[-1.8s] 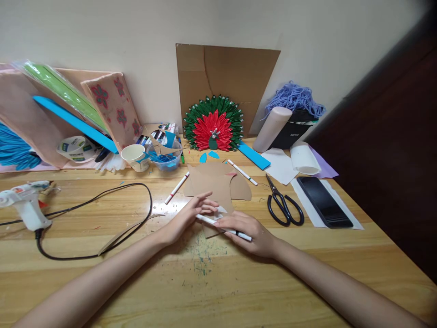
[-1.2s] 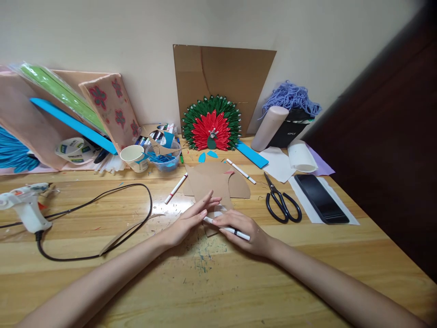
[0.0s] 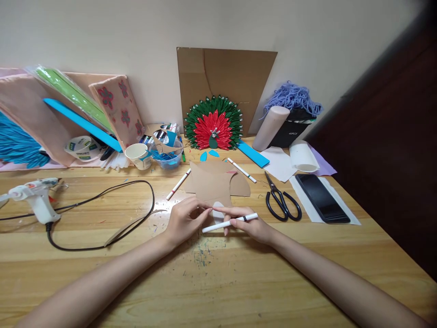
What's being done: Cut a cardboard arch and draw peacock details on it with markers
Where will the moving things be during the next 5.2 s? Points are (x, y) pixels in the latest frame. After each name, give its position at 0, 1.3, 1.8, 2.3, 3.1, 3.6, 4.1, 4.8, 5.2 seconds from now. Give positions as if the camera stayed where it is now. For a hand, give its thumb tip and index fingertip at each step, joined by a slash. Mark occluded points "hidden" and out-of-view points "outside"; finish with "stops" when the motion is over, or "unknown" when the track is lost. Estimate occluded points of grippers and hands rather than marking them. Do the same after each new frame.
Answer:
white marker with black band: (230, 223) (253, 189) (256, 169) (258, 173) stops
white marker with brown band and green tip: (242, 170) (242, 170) (242, 170) (243, 167) (236, 216) (253, 227) (241, 214) (239, 216) (238, 216)
small white marker cap: (230, 161) (230, 161) (230, 161) (236, 155) (214, 216) (223, 232) hidden hidden hidden
left hand: (209, 210)/(211, 211) (193, 191)/(191, 194) (190, 192)/(195, 193) (198, 199)/(202, 200) (215, 221)/(208, 221) (219, 232)/(214, 240) (201, 198)/(203, 211) (205, 199)/(205, 213) (206, 202)/(206, 213)
right hand: (227, 222)/(213, 208) (248, 189)/(241, 185) (262, 179)/(254, 175) (248, 176)/(251, 184) (226, 211)/(218, 218) (242, 224)/(241, 232) (228, 212)/(224, 210) (230, 215)/(226, 213) (229, 216)/(225, 213)

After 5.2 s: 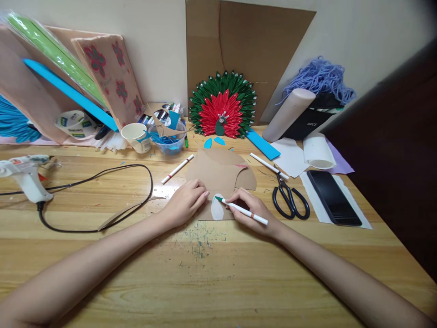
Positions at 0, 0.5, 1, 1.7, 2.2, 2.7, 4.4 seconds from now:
white marker with brown band and green tip: (242, 210) (240, 213) (241, 210) (241, 212) (242, 212) (242, 213) (255, 209)
right hand: (232, 209)/(227, 206) (231, 211)/(226, 208) (232, 208)/(227, 205) (232, 209)/(226, 205) (232, 211)/(227, 208) (234, 212)/(228, 209) (239, 198)/(241, 195)

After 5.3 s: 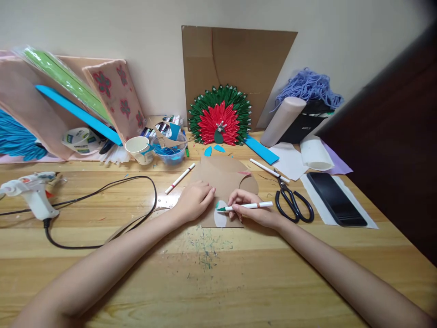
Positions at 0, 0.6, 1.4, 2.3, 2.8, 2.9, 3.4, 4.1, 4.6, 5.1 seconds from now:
right hand: (231, 206)/(232, 207) (232, 208)/(230, 209) (229, 205)/(230, 209) (230, 205)/(231, 210) (230, 205)/(232, 211) (231, 208)/(234, 215) (231, 206)/(234, 214) (231, 207)/(234, 217) (231, 205)/(233, 214) (231, 204)/(232, 212)

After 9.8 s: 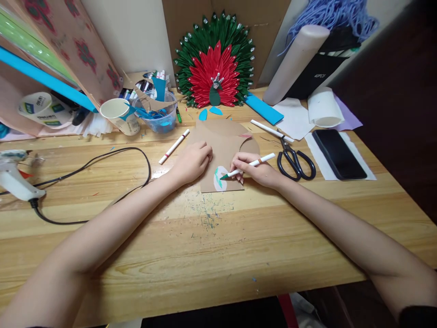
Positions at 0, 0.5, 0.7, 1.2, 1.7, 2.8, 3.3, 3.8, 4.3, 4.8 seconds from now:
left hand: (207, 155)/(209, 161) (207, 155)/(210, 161) (207, 155)/(209, 161) (207, 156)/(209, 162) (207, 155)/(209, 162) (208, 156)/(210, 162) (208, 156)/(210, 162) (208, 150)/(209, 158) (213, 142)/(212, 148) (214, 143)/(213, 149)
right hand: (232, 163)/(233, 173) (231, 163)/(233, 174) (231, 163)/(233, 175) (231, 163)/(232, 173) (231, 163)/(231, 171) (231, 165)/(231, 172) (229, 168)/(229, 173) (228, 170)/(228, 174) stops

